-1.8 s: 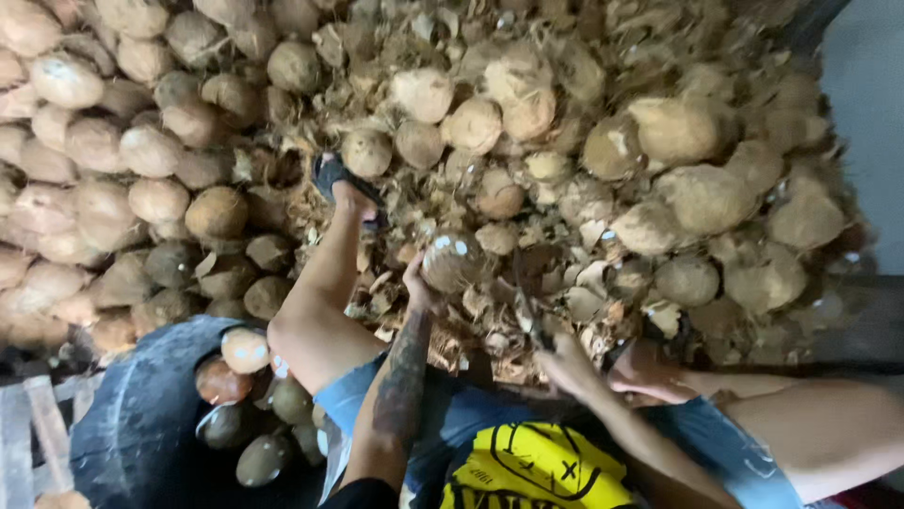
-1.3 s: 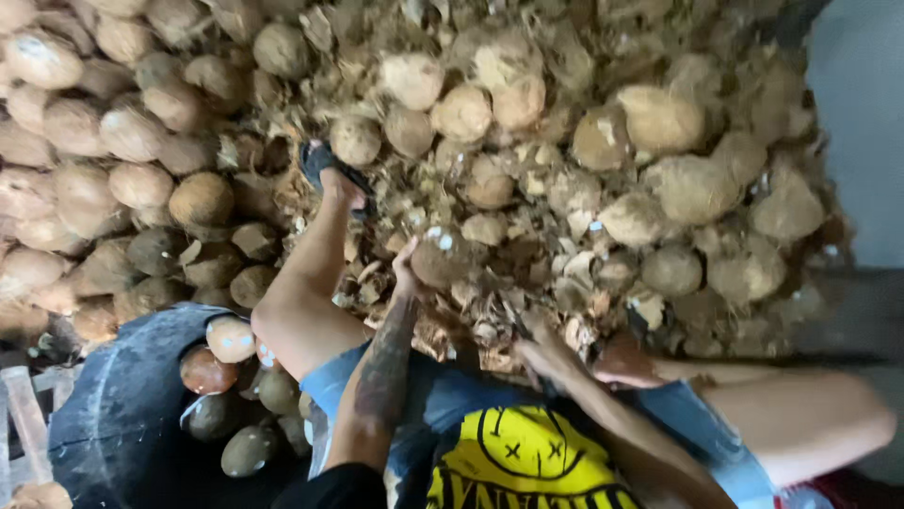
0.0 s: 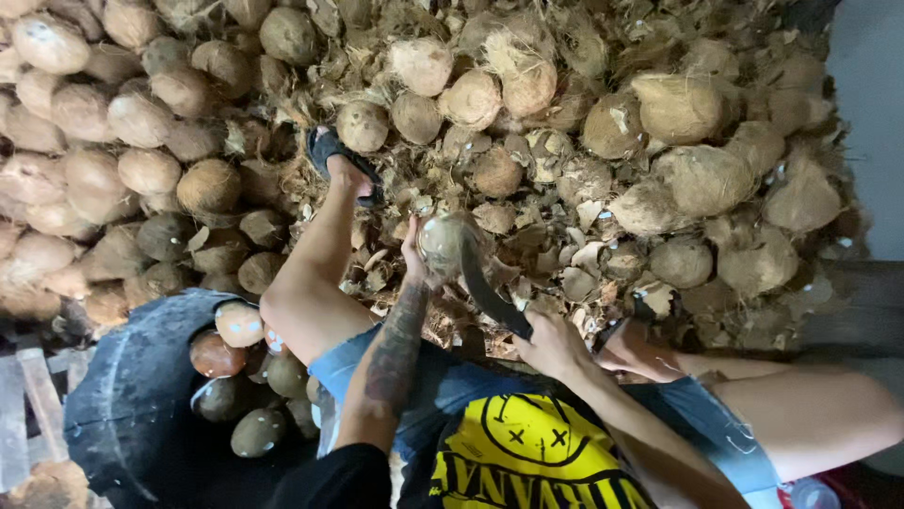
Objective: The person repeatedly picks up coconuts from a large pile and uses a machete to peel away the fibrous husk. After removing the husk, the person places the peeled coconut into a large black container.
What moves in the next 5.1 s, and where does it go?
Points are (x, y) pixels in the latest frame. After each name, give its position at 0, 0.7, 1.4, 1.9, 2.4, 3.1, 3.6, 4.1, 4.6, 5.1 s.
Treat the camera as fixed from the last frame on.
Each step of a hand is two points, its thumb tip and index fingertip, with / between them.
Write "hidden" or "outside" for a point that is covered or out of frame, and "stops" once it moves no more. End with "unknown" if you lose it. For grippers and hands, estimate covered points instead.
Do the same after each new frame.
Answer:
dark peeled coconut with white spots: (448, 245) (467, 248) (474, 268) (464, 259) (457, 252) (458, 256) (458, 246) (461, 250) (457, 249) (445, 243)
machete: (487, 290) (509, 272) (516, 311) (754, 453) (602, 268) (673, 435) (690, 300) (614, 246) (528, 280) (541, 273)
left hand: (416, 222)/(438, 218) (453, 218)/(465, 222) (476, 226)/(473, 237) (446, 234)/(465, 241) (435, 233)/(456, 235) (444, 236)/(461, 243) (445, 224)/(461, 230) (441, 222)/(452, 235) (432, 232)/(453, 228) (425, 226)/(446, 228)
right hand: (506, 355)/(526, 342) (568, 361)/(565, 364) (521, 358)/(534, 370) (558, 349)/(567, 352) (539, 340)/(545, 355) (521, 335)/(524, 352) (541, 344)/(545, 351) (547, 326)/(552, 341) (515, 369)/(529, 394) (529, 325)/(539, 358)

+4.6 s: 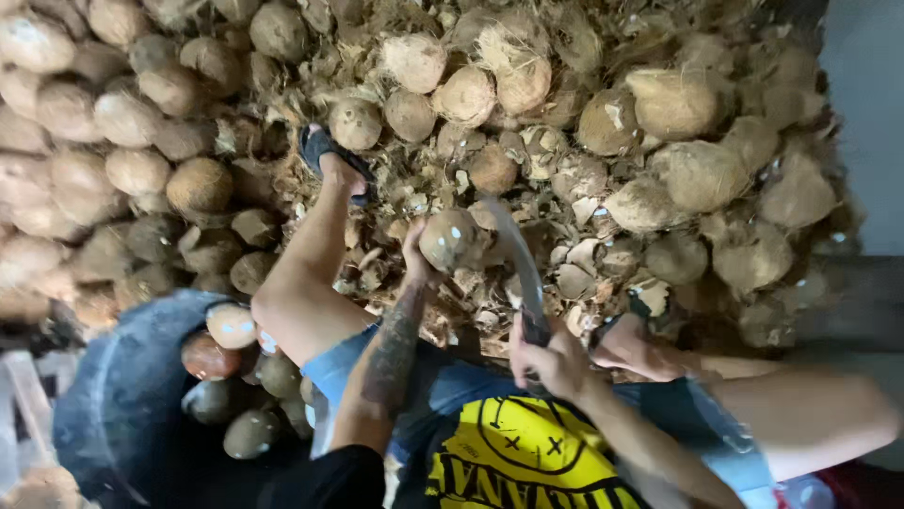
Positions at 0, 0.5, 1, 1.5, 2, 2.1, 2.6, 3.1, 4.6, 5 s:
machete: (523, 271) (535, 264) (530, 281) (532, 308) (511, 301) (514, 283) (527, 330) (508, 304) (629, 277) (521, 263)
left hand: (425, 224)/(446, 219) (418, 217)/(439, 219) (423, 219)/(449, 221) (433, 218)/(454, 218) (440, 219)/(463, 231) (444, 223)/(462, 232) (432, 223)/(450, 228) (438, 222)/(455, 224) (437, 224)/(461, 235) (427, 219)/(451, 224)
right hand: (510, 360)/(524, 386) (523, 316)/(534, 349) (527, 332)/(531, 349) (508, 325)/(521, 336) (511, 339)/(519, 333) (515, 343)/(527, 361) (507, 346)/(513, 349) (512, 353)/(522, 348) (531, 319)/(566, 272) (521, 323)/(529, 336)

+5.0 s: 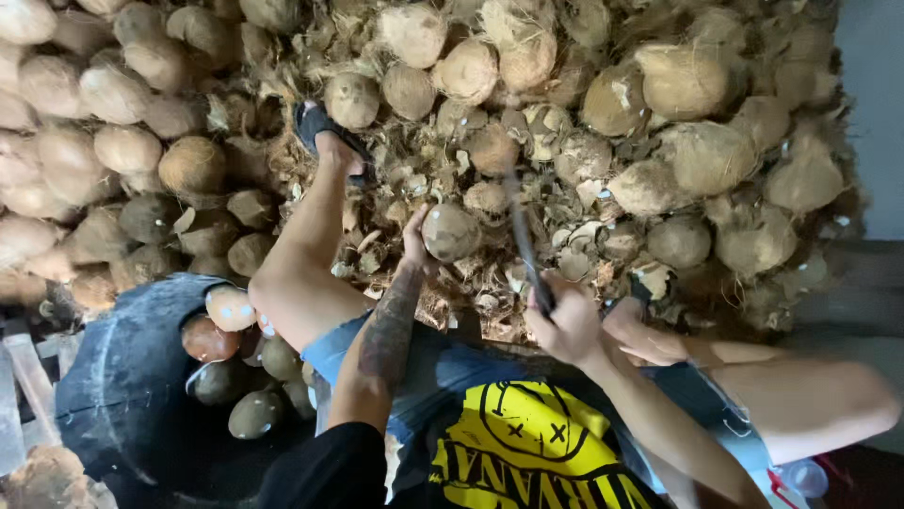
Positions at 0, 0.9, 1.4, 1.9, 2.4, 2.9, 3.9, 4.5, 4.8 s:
dark peeled coconut with white spots: (451, 232) (453, 227) (431, 209) (466, 230) (454, 207) (467, 220) (473, 230) (459, 229) (469, 244)
machete: (524, 247) (495, 268) (520, 255) (504, 266) (514, 255) (498, 266) (597, 351) (659, 323) (508, 279)
left hand: (427, 204)/(452, 208) (440, 209)/(460, 213) (408, 194)/(438, 170) (444, 200)/(466, 216) (427, 192)/(448, 187) (461, 206)/(456, 191) (460, 204)/(465, 216) (448, 210)/(467, 215) (455, 217)/(470, 222)
right hand: (525, 308)/(532, 321) (503, 322)/(518, 318) (516, 335)/(526, 346) (514, 332)/(524, 325) (501, 342)/(512, 371) (501, 331)/(516, 348) (520, 338)/(528, 325) (542, 331)/(547, 338) (507, 331)/(521, 344)

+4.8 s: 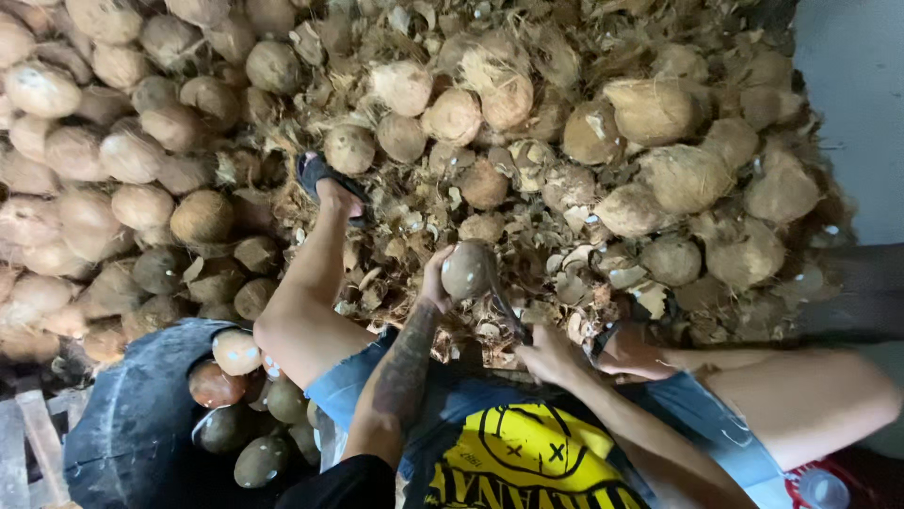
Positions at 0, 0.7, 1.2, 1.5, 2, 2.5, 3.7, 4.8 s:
dark peeled coconut with white spots: (466, 270) (456, 254) (459, 257) (453, 253) (455, 264) (455, 272) (462, 257) (462, 257)
machete: (504, 301) (609, 366) (496, 293) (521, 283) (517, 278) (595, 299) (525, 301) (533, 279)
left hand: (451, 245)/(466, 249) (433, 242)/(459, 240) (441, 242)/(458, 245) (429, 236)/(448, 230) (428, 243)/(456, 219) (437, 246)/(457, 246) (445, 242)/(463, 239) (427, 237)/(463, 233)
right hand: (507, 353)/(521, 365) (548, 375)/(552, 368) (501, 341)/(512, 326) (521, 346)/(529, 360) (522, 339)/(536, 336) (541, 363)/(548, 348) (517, 346)/(522, 342) (542, 342)/(551, 338)

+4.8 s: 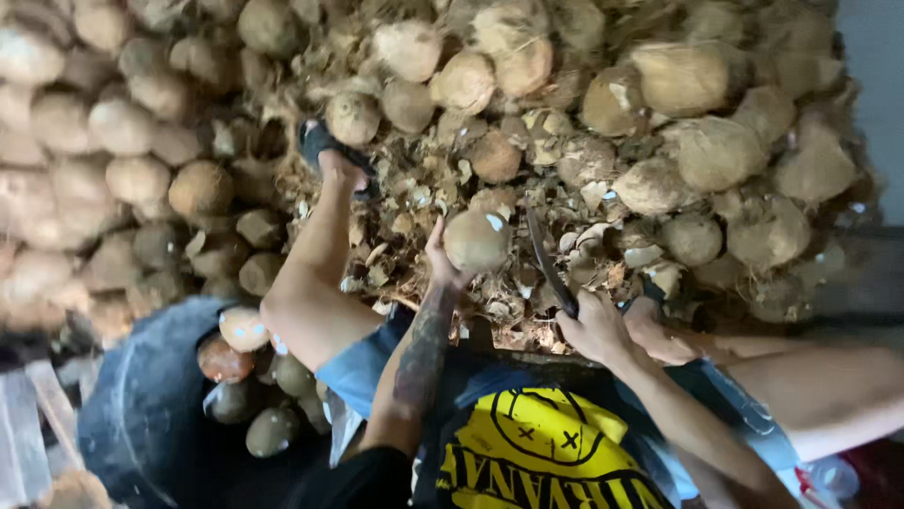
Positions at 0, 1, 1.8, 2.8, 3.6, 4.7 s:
dark peeled coconut with white spots: (476, 242) (473, 236) (482, 238) (450, 231) (222, 369) (250, 392)
machete: (548, 266) (535, 297) (521, 291) hidden hidden hidden
left hand: (440, 221)/(477, 216) (446, 213)/(468, 218) (462, 210)/(484, 220) (422, 202)/(445, 207) (145, 424)/(200, 363) (183, 426)/(231, 401)
right hand: (556, 331)/(564, 326) (526, 334)/(538, 358) (516, 321)/(526, 320) (508, 226)/(509, 221) (197, 356)/(220, 353) (246, 365)/(250, 345)

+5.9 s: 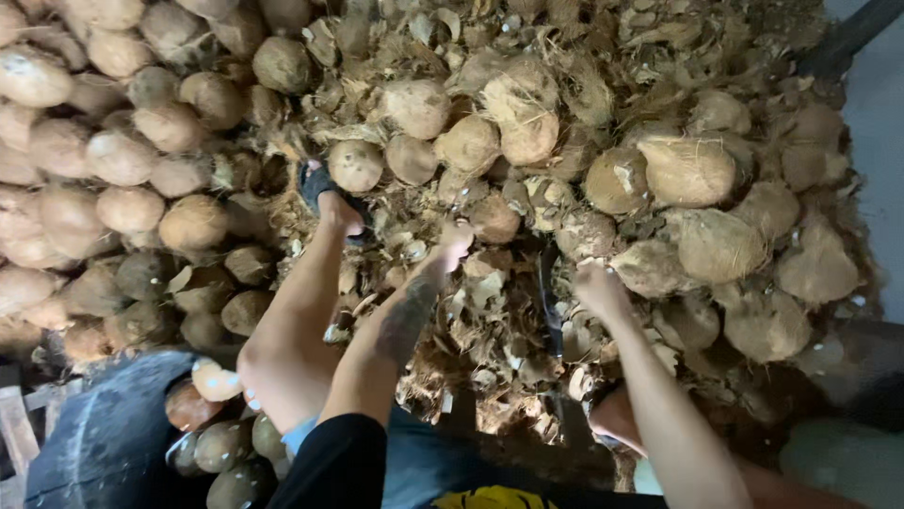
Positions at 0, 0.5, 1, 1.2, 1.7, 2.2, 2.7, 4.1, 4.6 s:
machete: (549, 290) (541, 281) (571, 287) (598, 259) (502, 355) (521, 338) (523, 298) hidden (510, 334)
brown fibrous coconut: (494, 218) (498, 215) (490, 228) (474, 248) (467, 303) (459, 299) (451, 293) (494, 351) (449, 308)
strip of coconut husk: hidden hidden hidden hidden hidden hidden hidden (517, 338) (636, 216)
left hand: (341, 224)/(326, 216) (364, 250)/(350, 239) (494, 216)/(479, 217) (432, 225)/(463, 226) (441, 292)/(462, 292) (420, 294)/(451, 292) (399, 290)/(429, 281) (491, 384)/(524, 334) (392, 281)/(447, 273)
right hand: (564, 289)/(561, 289) (524, 333)/(546, 315) (561, 341)/(568, 345) (560, 332)/(569, 333) (506, 409)/(511, 410) (507, 406)/(512, 406) (511, 348)/(529, 326) (587, 266)/(556, 315) (625, 219)/(655, 207)

